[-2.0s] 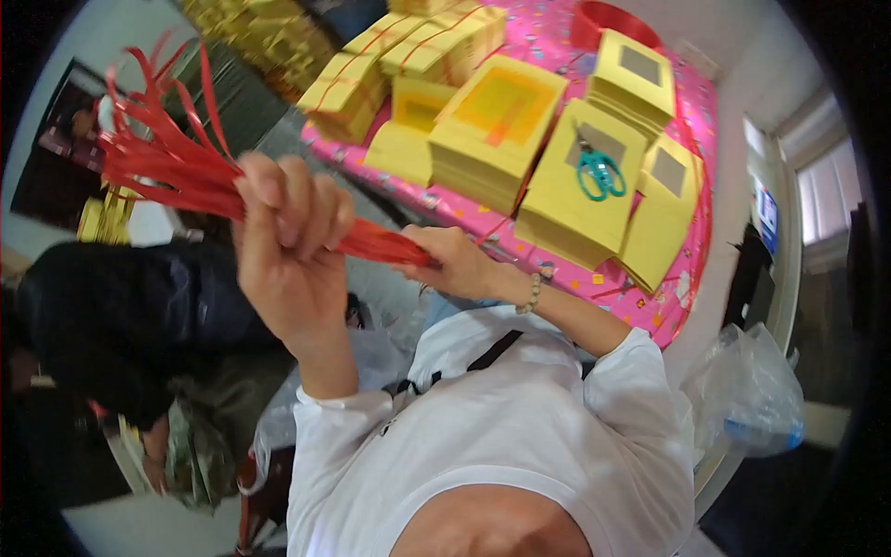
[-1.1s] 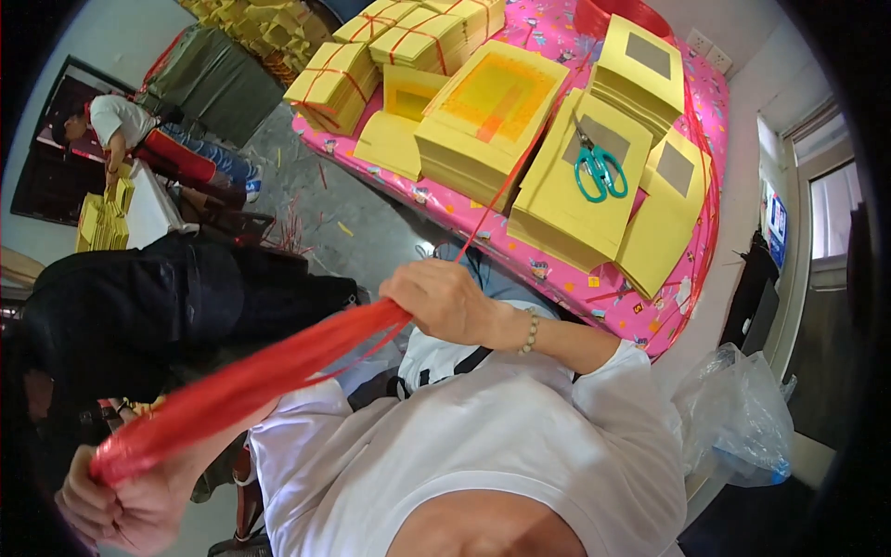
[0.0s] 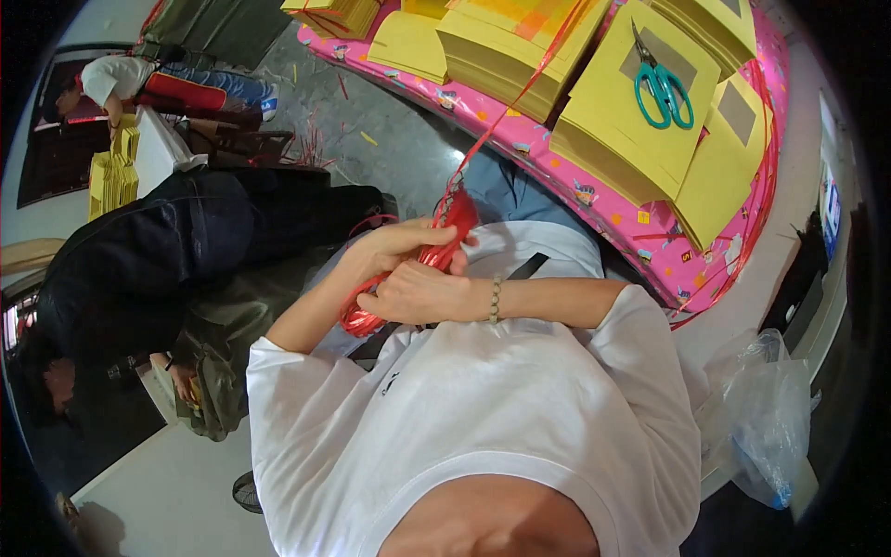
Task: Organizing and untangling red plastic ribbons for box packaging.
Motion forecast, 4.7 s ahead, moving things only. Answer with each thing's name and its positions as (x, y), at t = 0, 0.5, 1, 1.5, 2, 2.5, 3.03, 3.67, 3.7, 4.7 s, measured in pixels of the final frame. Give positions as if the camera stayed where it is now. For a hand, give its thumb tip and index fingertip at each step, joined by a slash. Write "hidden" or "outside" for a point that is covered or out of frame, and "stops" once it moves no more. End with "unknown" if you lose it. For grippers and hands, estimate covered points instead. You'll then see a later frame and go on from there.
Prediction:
bundle of red plastic ribbons: (418, 267) (422, 256) (383, 241) (368, 219) (392, 226) (445, 232) (415, 207) (395, 97) (398, 93) (441, 44)
left hand: (456, 223)/(471, 245) (426, 145)/(426, 152) (370, 147)/(371, 165) (347, 250)/(347, 250) (337, 286)/(356, 286) (463, 197)/(482, 218) (457, 144)/(464, 155) (419, 99)/(418, 116) (423, 98)/(422, 115) (486, 46)/(490, 37)
right hand: (388, 308)/(388, 297) (399, 342)/(389, 332) (467, 291)/(413, 261) (418, 205)/(411, 194) (449, 189)/(460, 181) (379, 300)/(391, 286) (382, 334)/(382, 320) (537, 26)/(523, 1) (549, 2)/outside outside

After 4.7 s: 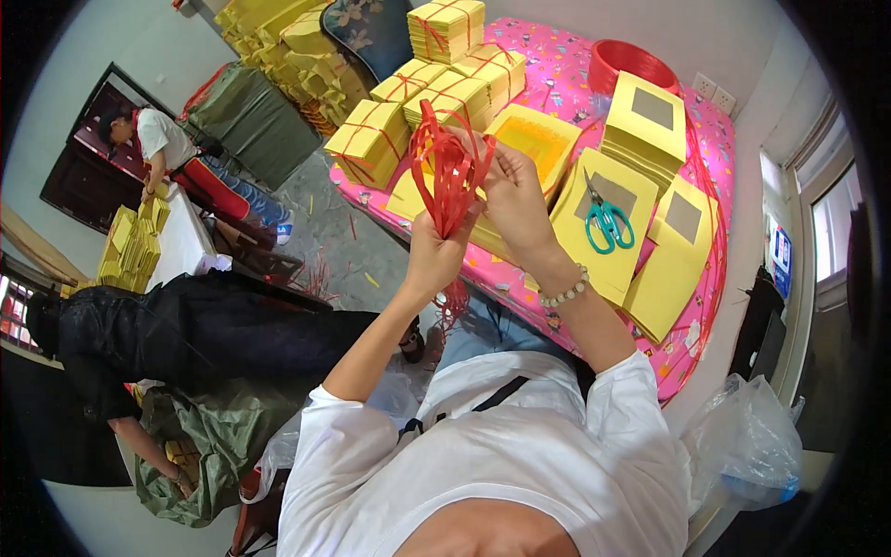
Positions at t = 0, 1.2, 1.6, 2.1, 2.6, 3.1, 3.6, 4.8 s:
bundle of red plastic ribbons: (448, 209) (307, 313) (396, 374) (441, 369) (401, 356) (414, 334) (447, 340) (423, 307)
left hand: (476, 210)/(479, 202) (229, 215)/(244, 184) (418, 332)/(407, 289) (485, 320)/(492, 335) (420, 299)/(416, 315) (381, 378)/(378, 397) (428, 289)/(473, 329) (422, 316)/(427, 328)
right hand: (470, 153)/(449, 132) (448, 326)/(449, 322) (430, 366)/(430, 356) (403, 410)/(408, 402) (429, 339)/(412, 319) (459, 298)/(460, 295) (385, 386)/(399, 380) (466, 286)/(451, 263)

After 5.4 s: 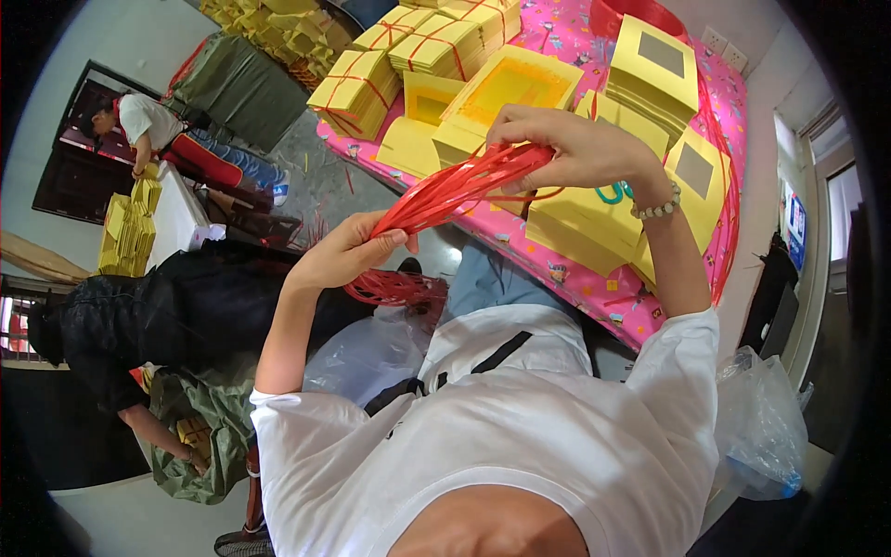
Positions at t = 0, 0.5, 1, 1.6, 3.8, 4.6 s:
bundle of red plastic ribbons: (425, 205) (373, 166) (366, 138) (421, 117) (294, 236) (425, 347)
left hand: (408, 238)/(412, 254) (381, 185)/(393, 200) (381, 149)/(401, 163) (487, 152)/(501, 149) (94, 136)/(112, 111) (458, 276)/(480, 322)
right hand: (520, 188)/(499, 157) (549, 120)/(535, 60) (533, 75)/(526, 87) (478, 48)/(449, 65) (453, 271)/(445, 263) (424, 360)/(425, 352)

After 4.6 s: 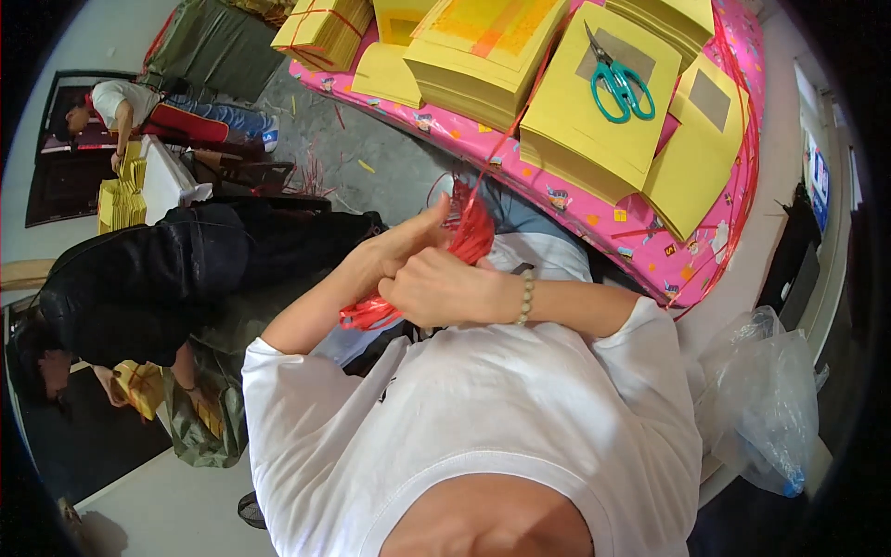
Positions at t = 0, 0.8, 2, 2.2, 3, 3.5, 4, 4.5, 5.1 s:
bundle of red plastic ribbons: (411, 285) (395, 244) (414, 249) (455, 229) (465, 160) (396, 88) (421, 66) (434, 51) (273, 68)
left hand: (443, 205)/(471, 255) (427, 177)/(432, 188) (345, 277)/(407, 245) (363, 197)/(429, 214) (519, 98)/(513, 114) (442, 67)/(423, 97) (491, 80)/(476, 53) (471, 55)/(458, 15) unknown
right hand: (411, 300)/(412, 290) (429, 236)/(395, 210) (436, 239)/(434, 219) (426, 256)/(425, 248) (417, 278)/(417, 272) (541, 42)/(530, 15) outside outside (373, 190)/(357, 167)

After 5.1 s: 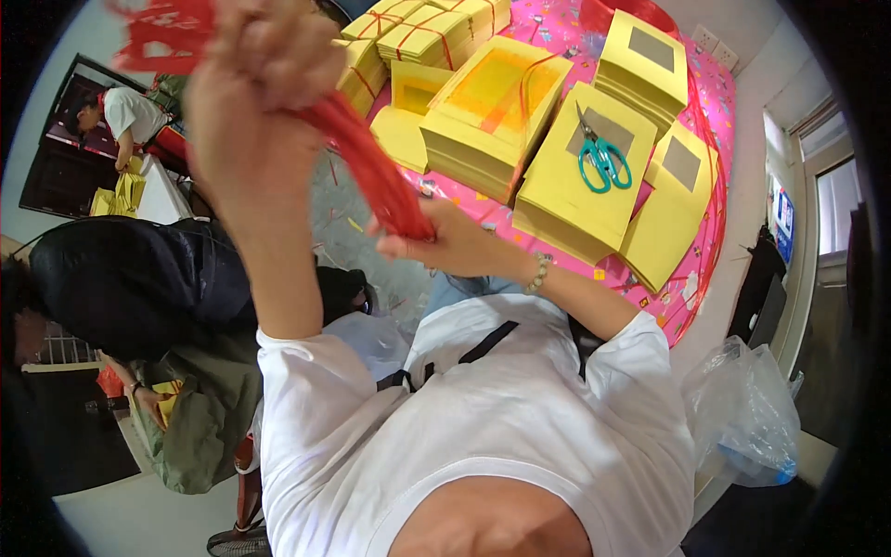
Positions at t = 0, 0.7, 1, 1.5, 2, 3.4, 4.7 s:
bundle of red plastic ribbons: (334, 125) (384, 335) (409, 330) (425, 321) (385, 257) (442, 222) (509, 281)
left hand: outside/(242, 25) (400, 305)/(382, 258) (447, 275)/(456, 315) (453, 230)/(458, 230) (431, 212)/(433, 217) (363, 329)/(366, 328) (401, 287)/(447, 256)
right hand: (392, 246)/(377, 224) (433, 328)/(433, 315) (409, 348)/(409, 340) (391, 394)/(394, 380) (436, 392)/(413, 372) (539, 144)/(530, 136) (468, 306)/(474, 297)

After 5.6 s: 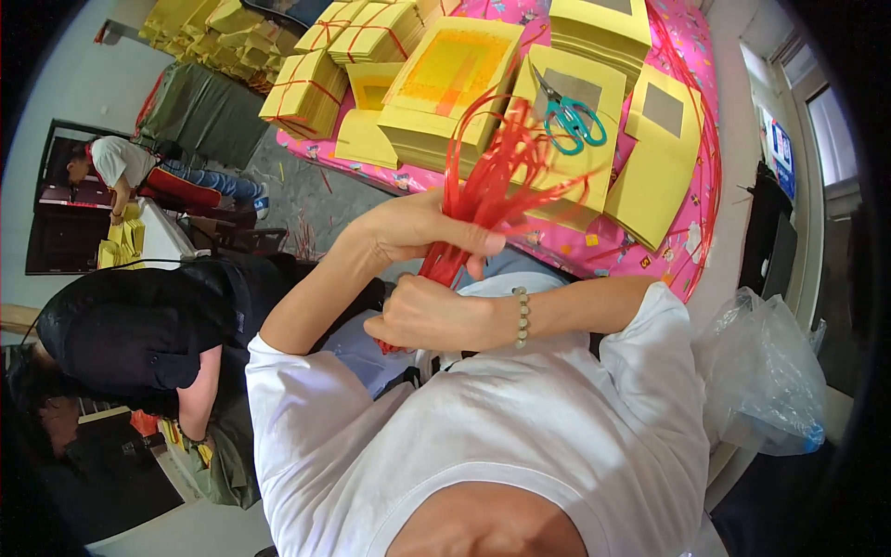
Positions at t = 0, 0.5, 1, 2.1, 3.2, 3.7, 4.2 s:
bundle of red plastic ribbons: (459, 237) (406, 197) (397, 183) (259, 140) (409, 335) (415, 325) (406, 290)
left hand: (500, 256)/(509, 235) (435, 168)/(428, 189) (425, 193)/(427, 210) (173, 85)/(211, 103) (431, 280)/(456, 314) (426, 240)/(429, 239) (416, 297)/(418, 307)
right hand: (404, 327)/(405, 321) (442, 266)/(430, 252) (433, 88)/(439, 78) (338, 247)/(332, 207) (407, 357)/(408, 348) (408, 388)/(405, 377) (419, 272)/(394, 261)

